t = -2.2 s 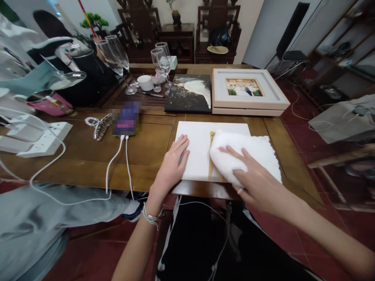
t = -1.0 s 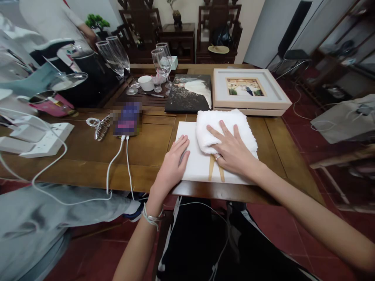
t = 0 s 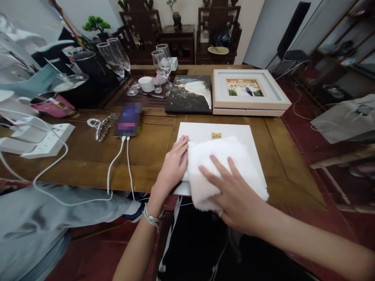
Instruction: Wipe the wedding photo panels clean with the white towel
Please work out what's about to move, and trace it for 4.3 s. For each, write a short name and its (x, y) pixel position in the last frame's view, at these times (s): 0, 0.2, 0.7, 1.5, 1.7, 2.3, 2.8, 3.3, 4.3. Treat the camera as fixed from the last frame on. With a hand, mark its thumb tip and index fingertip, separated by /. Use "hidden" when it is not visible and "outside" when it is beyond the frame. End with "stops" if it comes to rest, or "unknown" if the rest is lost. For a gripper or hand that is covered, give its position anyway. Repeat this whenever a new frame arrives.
white fluffy towel: (224, 170) (222, 161) (221, 158) (212, 173) (227, 159) (202, 123) (251, 142) (250, 139) (231, 136)
left hand: (188, 152)/(194, 142) (189, 152)/(194, 142) (189, 152)/(195, 141) (184, 141)/(191, 129) (192, 150)/(197, 138) (192, 155)/(197, 142) stops
right hand: (216, 202)/(205, 197) (214, 189)/(202, 181) (212, 186)/(204, 182) (211, 206)/(200, 203) (227, 181)/(210, 175) (195, 134)/(189, 137) (254, 165)/(244, 164) (251, 153)/(239, 150) (223, 157)/(209, 152)

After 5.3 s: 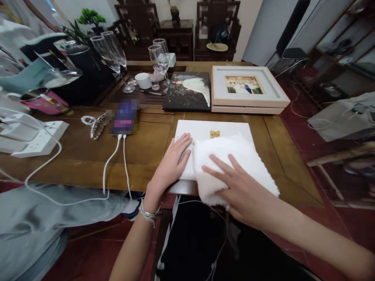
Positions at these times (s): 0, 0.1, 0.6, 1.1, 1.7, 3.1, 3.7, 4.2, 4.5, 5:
white fluffy towel: (231, 168) (232, 169) (219, 136) (222, 139) (221, 163) (252, 162) (254, 159) (247, 137) (235, 141) (223, 130)
right hand: (226, 197)/(210, 193) (225, 196)/(208, 191) (208, 157)/(196, 150) (216, 159)/(201, 151) (221, 185)/(206, 187) (265, 185)/(245, 180) (266, 183)/(246, 180) (247, 142)/(237, 145) (226, 161)/(213, 158) (217, 148)/(206, 142)

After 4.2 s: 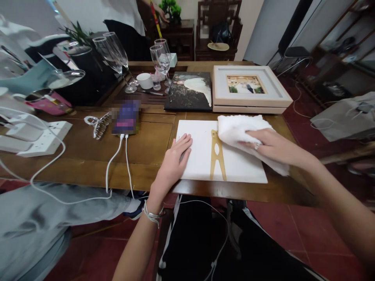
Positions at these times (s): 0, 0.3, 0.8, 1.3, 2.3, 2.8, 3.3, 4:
white fluffy towel: (248, 137) (237, 141) (225, 130) (230, 177) (224, 139) (206, 124) hidden hidden
right hand: (249, 142)/(239, 145) (228, 161)/(215, 158) (219, 148)/(207, 142) (226, 205)/(207, 200) (222, 157)/(211, 159) (196, 127)/(193, 130) unknown

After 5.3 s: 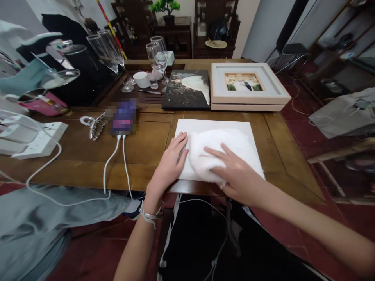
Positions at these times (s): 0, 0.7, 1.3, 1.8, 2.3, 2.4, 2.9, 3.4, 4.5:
white fluffy towel: (224, 155) (229, 173) (217, 151) (220, 130) (218, 167) (221, 152) (198, 123) (251, 131) (262, 173)
left hand: (187, 150)/(192, 137) (187, 149)/(191, 137) (187, 150)/(193, 136) (188, 148)/(193, 136) (181, 146)/(185, 129) (186, 148)/(189, 132) (189, 151)/(193, 139) stops
right hand: (223, 178)/(205, 172) (237, 201)/(217, 203) (209, 176)/(197, 172) (208, 147)/(198, 141) (214, 191)/(204, 195) (216, 170)/(210, 174) (181, 121)/(184, 127) (247, 131)/(245, 136) (272, 191)/(259, 192)

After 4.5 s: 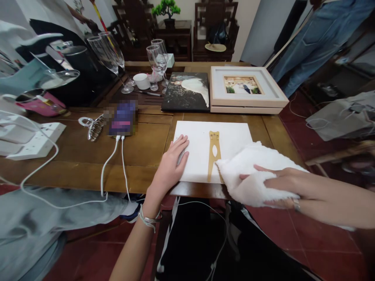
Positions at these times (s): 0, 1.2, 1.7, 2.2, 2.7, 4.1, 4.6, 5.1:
white fluffy towel: (261, 176) (223, 129) (221, 165) (212, 139) (220, 141) (253, 144) (257, 160) (242, 131)
left hand: (188, 153)/(192, 141) (188, 153)/(193, 141) (187, 154)/(195, 141) (181, 147)/(187, 134) (188, 151)/(191, 139) stops
right hand: (271, 194)/(258, 195) (209, 133)/(210, 139) (219, 190)/(204, 190) (201, 157)/(193, 157) (213, 151)/(215, 157) (250, 152)/(246, 153) (257, 173)/(262, 179) (227, 125)/(225, 131)

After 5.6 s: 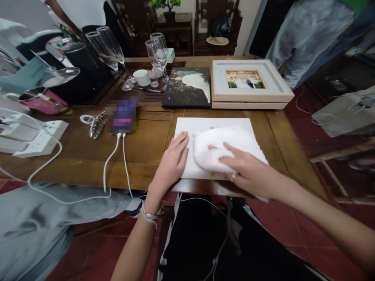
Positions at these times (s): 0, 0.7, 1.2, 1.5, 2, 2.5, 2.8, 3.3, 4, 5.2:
white fluffy towel: (227, 151) (226, 166) (212, 136) (221, 172) (200, 122) (248, 127) (263, 162) (251, 125) (254, 139) (238, 139)
left hand: (188, 149)/(193, 136) (187, 149)/(193, 137) (182, 144)/(189, 131) (185, 145)/(191, 134) (188, 149)/(192, 138) stops
right hand: (226, 169)/(213, 171) (222, 195)/(204, 194) (202, 157)/(192, 153) (218, 198)/(206, 203) (183, 124)/(187, 131) (238, 124)/(242, 131) (267, 180)/(269, 187) (242, 123)/(246, 130) (246, 137)/(250, 145) (228, 154)/(224, 160)

